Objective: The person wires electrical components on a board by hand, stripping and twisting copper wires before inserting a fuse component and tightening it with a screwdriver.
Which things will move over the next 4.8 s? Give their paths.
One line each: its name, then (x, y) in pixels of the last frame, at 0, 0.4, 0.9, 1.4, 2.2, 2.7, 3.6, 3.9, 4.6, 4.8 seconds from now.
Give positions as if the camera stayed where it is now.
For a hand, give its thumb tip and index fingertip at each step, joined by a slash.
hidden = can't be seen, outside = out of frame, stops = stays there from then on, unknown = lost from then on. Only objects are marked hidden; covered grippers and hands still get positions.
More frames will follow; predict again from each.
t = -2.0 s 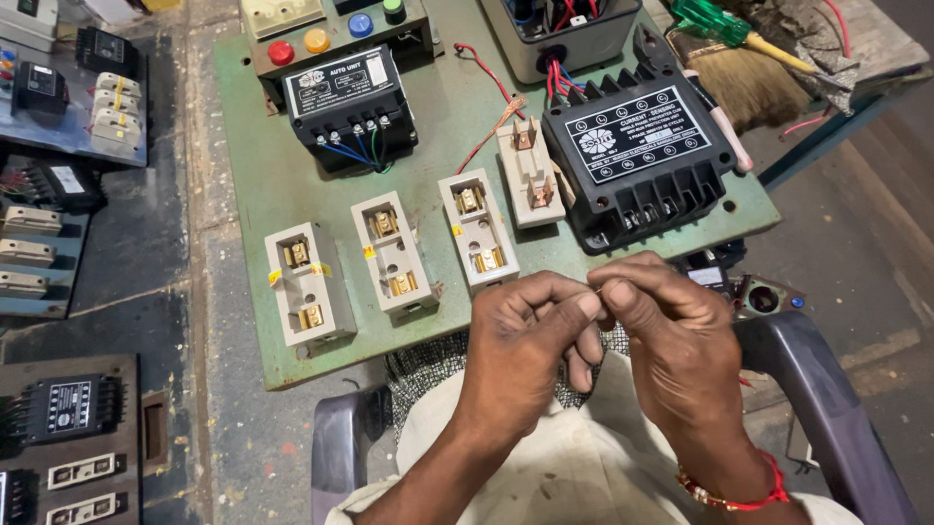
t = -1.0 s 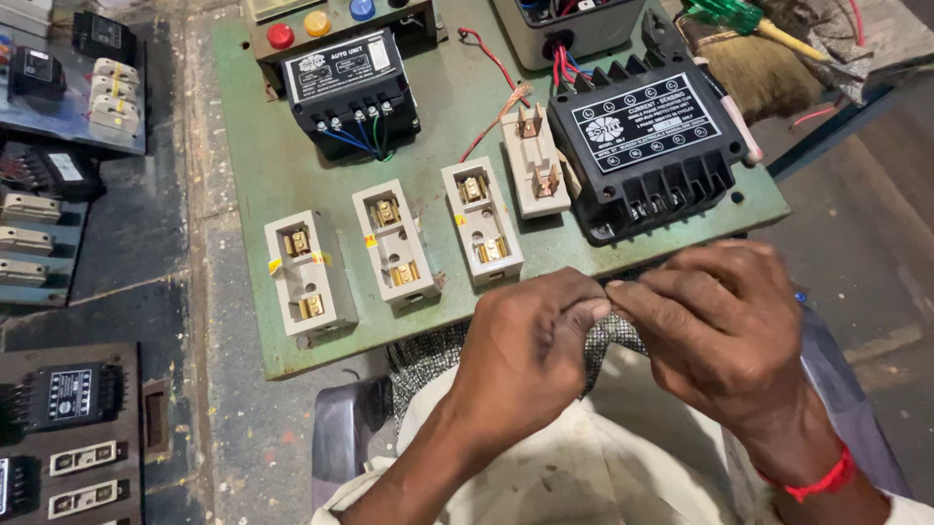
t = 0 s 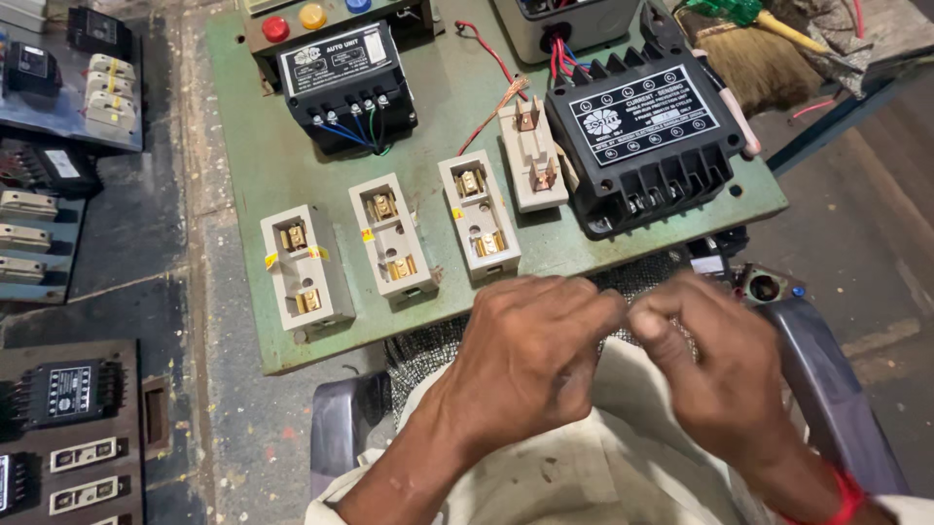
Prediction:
left hand: (588, 336)/(609, 323) (568, 333)/(598, 309) (576, 345)/(608, 317) (569, 347)/(603, 316) (564, 328)/(602, 311) (569, 327)/(598, 310) (582, 315)/(596, 302) (570, 322)/(597, 305) (569, 307)/(581, 294) (573, 315)/(591, 309)
right hand: (635, 319)/(639, 303) (642, 323)/(655, 296) (691, 293)/(622, 303) (672, 302)/(625, 320) (697, 292)/(671, 295) (677, 304)/(635, 319) (638, 319)/(670, 290) (662, 313)/(633, 306) (695, 290)/(695, 336) (736, 279)/(704, 301)

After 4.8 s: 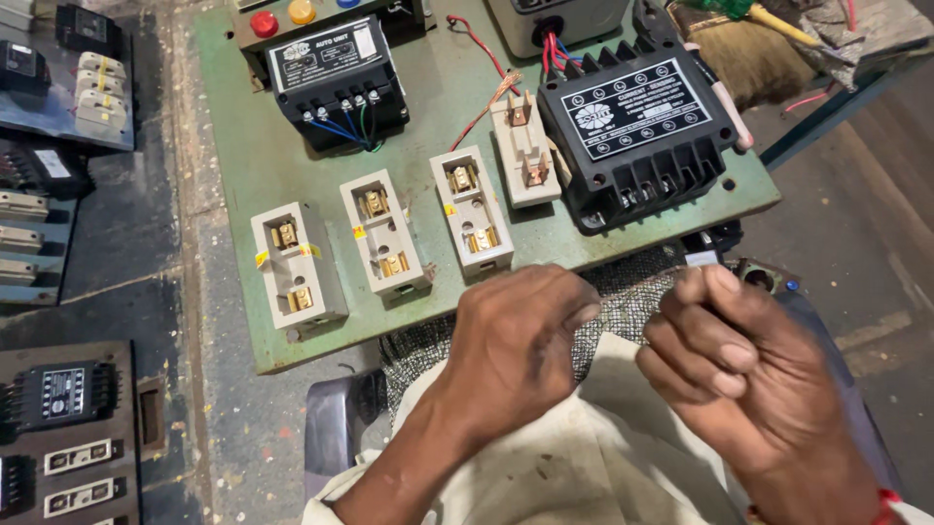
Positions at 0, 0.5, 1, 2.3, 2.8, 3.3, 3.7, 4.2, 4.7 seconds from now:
thin copper wire strands: (630, 296) (622, 325) (626, 311) (637, 301) (631, 310) (632, 308) (632, 301) (630, 316) (627, 310)
left hand: (568, 313)/(585, 306) (564, 331)/(578, 321) (577, 345)/(593, 333) (591, 350)/(590, 332) (595, 361)/(595, 338) (579, 346)/(591, 325) (581, 353)/(591, 336) (587, 357)/(588, 337) (584, 342)/(586, 330)
right hand: (731, 275)/(699, 297) (653, 334)/(678, 391) (677, 279)/(631, 279) (715, 275)/(684, 308) (665, 267)/(630, 272) (677, 281)/(671, 334) (646, 300)/(627, 292) (652, 311)/(666, 360) (657, 309)/(669, 357)

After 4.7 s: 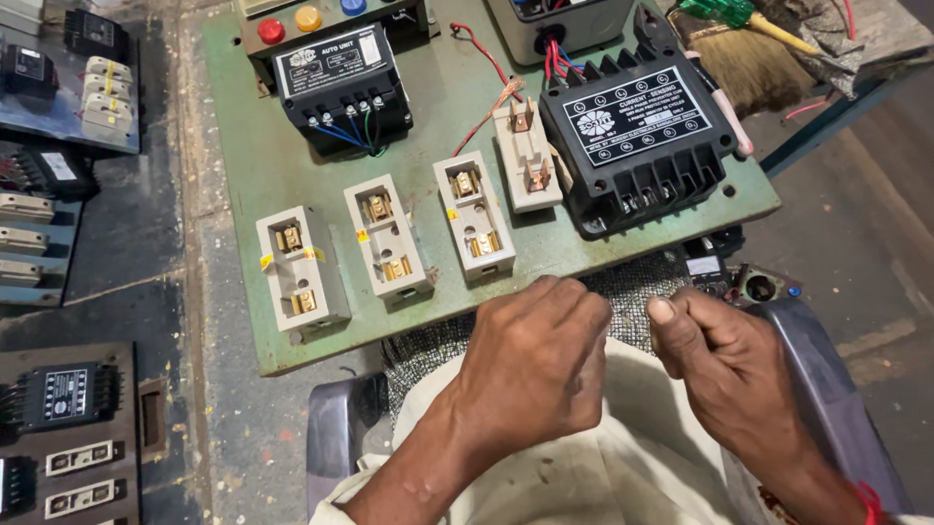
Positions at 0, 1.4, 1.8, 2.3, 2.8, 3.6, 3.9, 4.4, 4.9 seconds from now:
thin copper wire strands: (630, 312) (636, 333) (631, 329) (645, 331) (649, 327) (660, 340) (637, 333) (625, 319) (632, 310)
left hand: (588, 343)/(590, 331) (583, 352)/(586, 338) (573, 351)/(579, 338) (586, 350)/(586, 339) (587, 339)/(584, 334) (592, 341)/(606, 330) (602, 348)/(602, 340) (617, 342)/(608, 332) (619, 351)/(618, 324)
right hand: (660, 312)/(672, 359) (719, 320)/(730, 379) (652, 326)/(677, 368) (674, 317)/(682, 356) (689, 303)/(694, 355) (703, 331)/(726, 385) (649, 327)/(670, 366) (650, 324)/(650, 337) (648, 310)/(636, 316)

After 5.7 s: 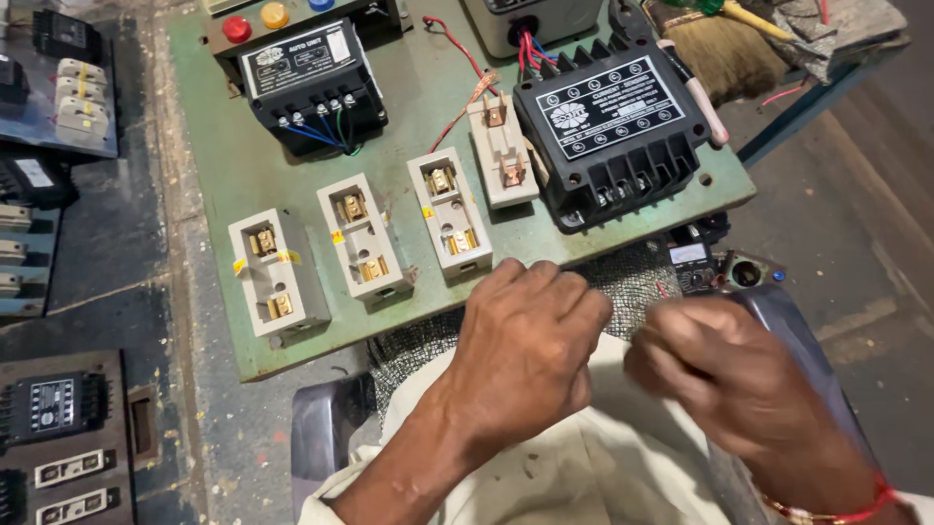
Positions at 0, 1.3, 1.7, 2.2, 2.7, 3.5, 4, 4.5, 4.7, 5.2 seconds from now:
thin copper wire strands: (628, 321) (623, 314) (617, 302) (590, 293) (626, 328) hidden hidden (610, 305) stops
left hand: (578, 333)/(588, 321) (578, 324)/(567, 321) (559, 321)/(561, 306) (528, 300)/(522, 279) (583, 339)/(593, 324) (612, 345)/(598, 342) (604, 340)/(591, 327) (585, 325)/(584, 310) (581, 318)/(582, 259) (565, 316)/(586, 307)
right hand: (672, 305)/(690, 365) (655, 296)/(664, 339) (674, 266)/(667, 321) (667, 273)/(666, 321) (653, 322)/(684, 375) (674, 291)/(660, 334) (669, 284)/(666, 339) (626, 296)/(624, 321) (629, 294)/(636, 310) (632, 300)/(632, 289)

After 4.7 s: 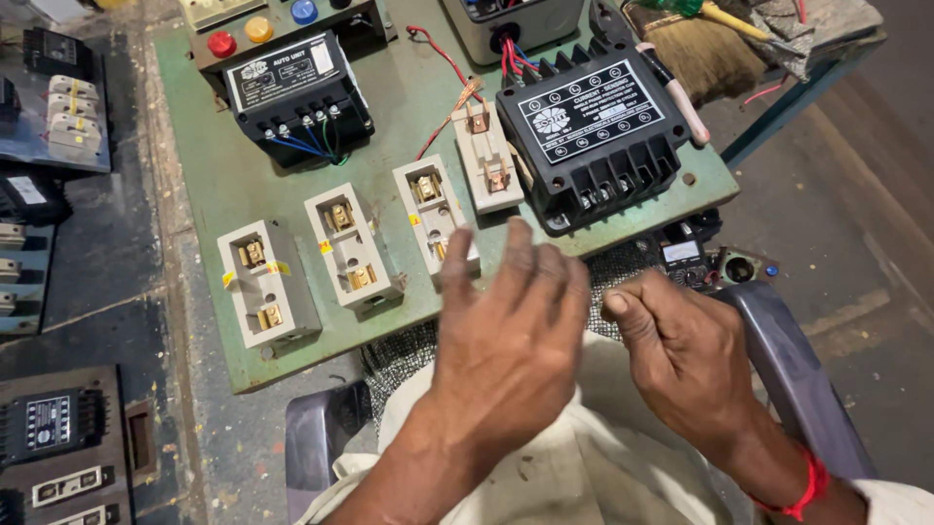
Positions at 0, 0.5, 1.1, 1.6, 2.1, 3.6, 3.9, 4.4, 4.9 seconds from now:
left hand: (563, 319)/(563, 259) (549, 318)/(569, 308) (577, 300)/(591, 306) (586, 328)/(591, 316) (579, 320)/(584, 312) (569, 317)/(572, 314) (565, 318)/(571, 314) (562, 309)/(565, 306) (559, 318)/(564, 313)
right hand: (613, 293)/(621, 309) (615, 300)/(615, 289) (667, 295)/(650, 262) (654, 275)/(629, 314) (631, 311)/(607, 327) (636, 305)/(624, 294) (607, 298)/(626, 291) (674, 286)/(686, 257) (642, 273)/(612, 317)

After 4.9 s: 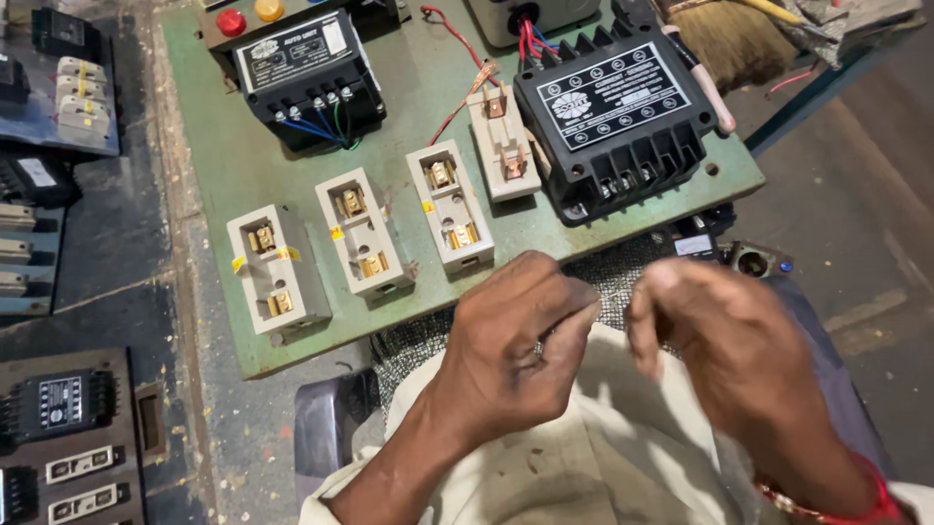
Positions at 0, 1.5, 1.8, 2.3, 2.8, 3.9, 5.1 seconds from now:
thin copper wire strands: (609, 300) hidden hidden (403, 81) hidden hidden hidden
white ceramic fuse carrier: (504, 141) (504, 141) (491, 148) (489, 114) (568, 73) (597, 80) (602, 56)
green-handled screwdriver: (749, 3) (749, 3) (749, 3) (749, 3) (749, 3) outside (712, 199)
left hand: (581, 311)/(586, 306) (474, 229)/(488, 237) (408, 188)/(425, 198) (407, 116)/(421, 124) (496, 91)/(508, 97) (570, 134)/(540, 53) (597, 103)/(556, 47)
right hand: (665, 267)/(632, 311) (574, 102)/(573, 87) (460, 112)/(478, 79) (487, 61)/(489, 47) (571, 59)/(549, 42) outside (748, 240)/(766, 198)

